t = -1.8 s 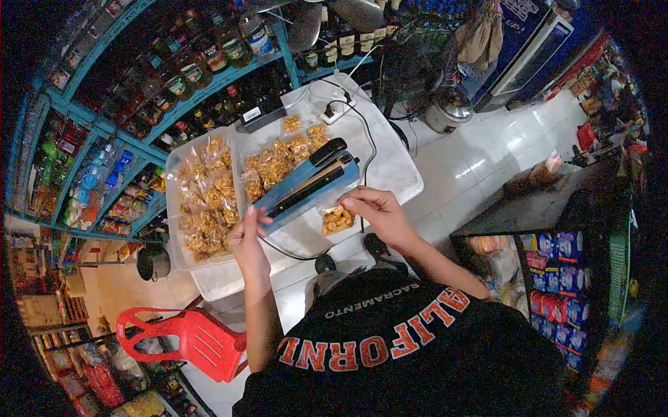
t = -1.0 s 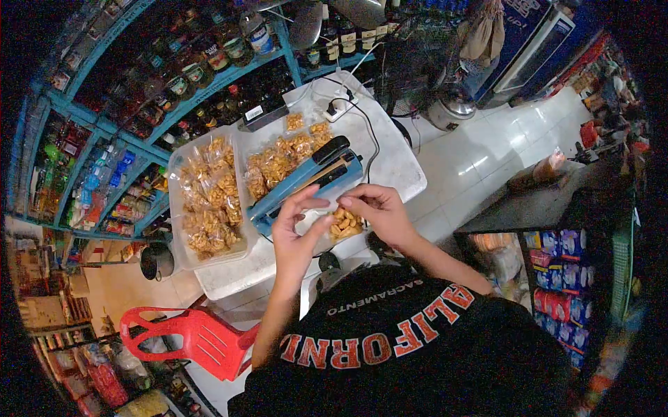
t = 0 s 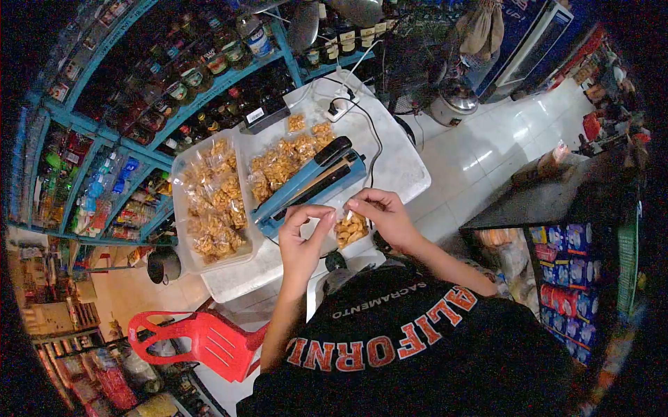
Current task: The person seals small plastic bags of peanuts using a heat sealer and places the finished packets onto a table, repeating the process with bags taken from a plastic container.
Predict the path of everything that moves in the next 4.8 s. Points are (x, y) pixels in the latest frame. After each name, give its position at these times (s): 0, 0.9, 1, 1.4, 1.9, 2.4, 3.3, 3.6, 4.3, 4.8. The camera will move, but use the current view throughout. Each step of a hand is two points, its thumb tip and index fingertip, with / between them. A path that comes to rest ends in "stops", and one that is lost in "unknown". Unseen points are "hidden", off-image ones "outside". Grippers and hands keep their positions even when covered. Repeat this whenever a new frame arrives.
blue heat sealer: (311, 186) (311, 186) (311, 186) (311, 186) (311, 186) (311, 188) (311, 189) (312, 190) (301, 195) (301, 198)
small bag of peanuts: (350, 226) (336, 193) stops
left hand: (333, 216)/(329, 212) (287, 166)/(289, 159) (296, 169)/(300, 162) (304, 175)/(312, 168) (307, 171)/(309, 168) (307, 170)/(306, 168) (309, 172)/(309, 171) (312, 171)/(311, 171) (328, 149)/(321, 157) (328, 150)/(322, 158)
right hand: (351, 204)/(347, 208) (338, 182)/(336, 182) (335, 180)/(334, 180) (337, 176)/(338, 173) (357, 155)/(363, 153) (322, 133)/(328, 124) (332, 137)/(336, 133) (332, 137)/(336, 137) (333, 140)/(337, 141) (333, 140)/(339, 143)

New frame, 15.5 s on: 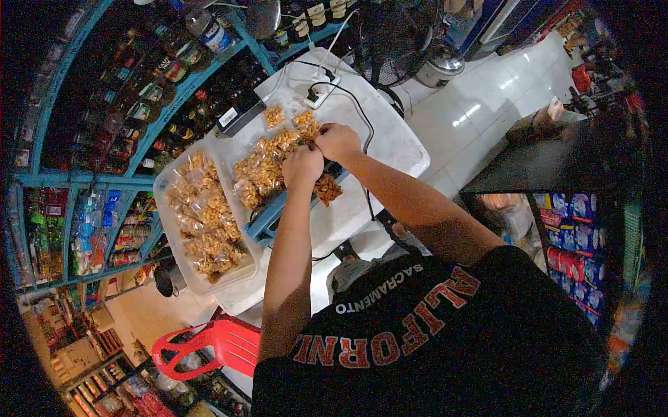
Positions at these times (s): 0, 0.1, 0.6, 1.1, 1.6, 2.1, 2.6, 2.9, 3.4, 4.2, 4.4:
left hand: (314, 146)/(306, 152) (313, 147)/(306, 151) (313, 149)/(305, 151) (313, 148)/(306, 152) (313, 147)/(306, 153) (314, 147)/(307, 153) (314, 145)/(305, 151) (316, 143)/(308, 149) (338, 163)/(325, 144) (299, 151)/(300, 144) (287, 170)/(291, 165)
right hand: (320, 135)/(324, 134) (320, 135)/(325, 134) (319, 138)/(327, 134) (319, 138)/(325, 134) (319, 137)/(325, 135) (320, 134)/(323, 132) (333, 124)/(342, 115) (351, 193)/(351, 191) (330, 191)/(328, 191) (327, 191)/(326, 180) (327, 190)/(326, 181)

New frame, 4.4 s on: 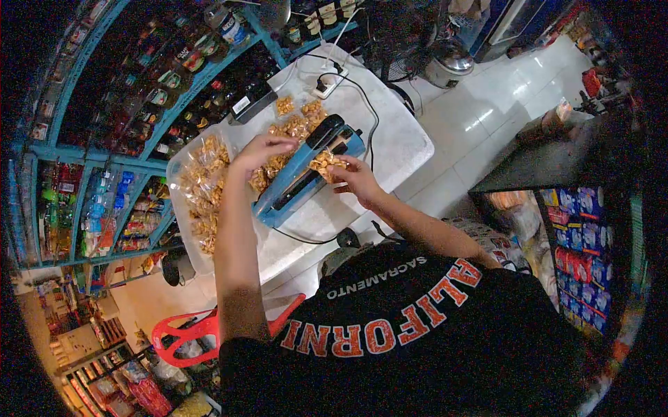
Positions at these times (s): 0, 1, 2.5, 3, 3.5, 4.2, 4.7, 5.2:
small bag of peanuts: (327, 164) (331, 158) (290, 128) (256, 171) hidden hidden hidden hidden
small bag of peanuts: hidden hidden hidden hidden hidden hidden (192, 210) (208, 208)
left hand: (293, 146)/(297, 144) (303, 147)/(304, 144) (259, 118)/(252, 115) (243, 158)/(241, 157) (203, 208)/(204, 211) (196, 209)/(183, 207) (192, 210)/(189, 210) (198, 220)/(196, 217)
right hand: (330, 168)/(330, 160) (332, 160)/(333, 158) (378, 195)/(370, 169) (374, 199)/(367, 186) (352, 204)/(346, 193) (337, 220)/(331, 209) (341, 216)/(336, 203) (310, 220)/(297, 182)

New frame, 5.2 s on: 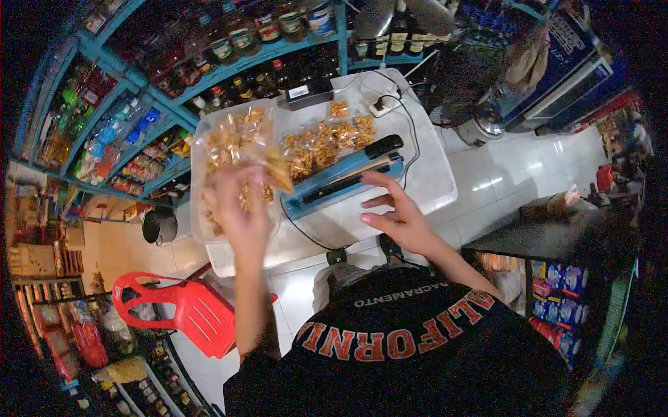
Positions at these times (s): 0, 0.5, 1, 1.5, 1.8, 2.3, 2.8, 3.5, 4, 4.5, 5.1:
small bag of peanuts: (276, 170) (413, 201) (420, 211) (417, 210) (415, 220) (416, 220) (401, 187) (428, 222) (429, 224) (416, 222) (404, 212)
left hand: (259, 178)/(257, 174) (396, 207)/(395, 197) (407, 206)/(405, 196) (402, 206)/(400, 195) (402, 208)/(402, 199) (403, 209)/(401, 199) (390, 193)/(391, 185) (423, 214)/(424, 210) (420, 213)/(420, 203) (410, 210)/(409, 192) (401, 208)/(400, 183)
right hand: (366, 218)/(366, 180) (398, 225)/(407, 167) (406, 230)/(412, 170) (431, 199)/(418, 196) (425, 201)/(414, 204) (424, 202)/(413, 198) (463, 193)/(458, 187) (437, 217)/(426, 201) (435, 215)/(427, 209) (423, 209)/(416, 206) (417, 198)/(409, 194)

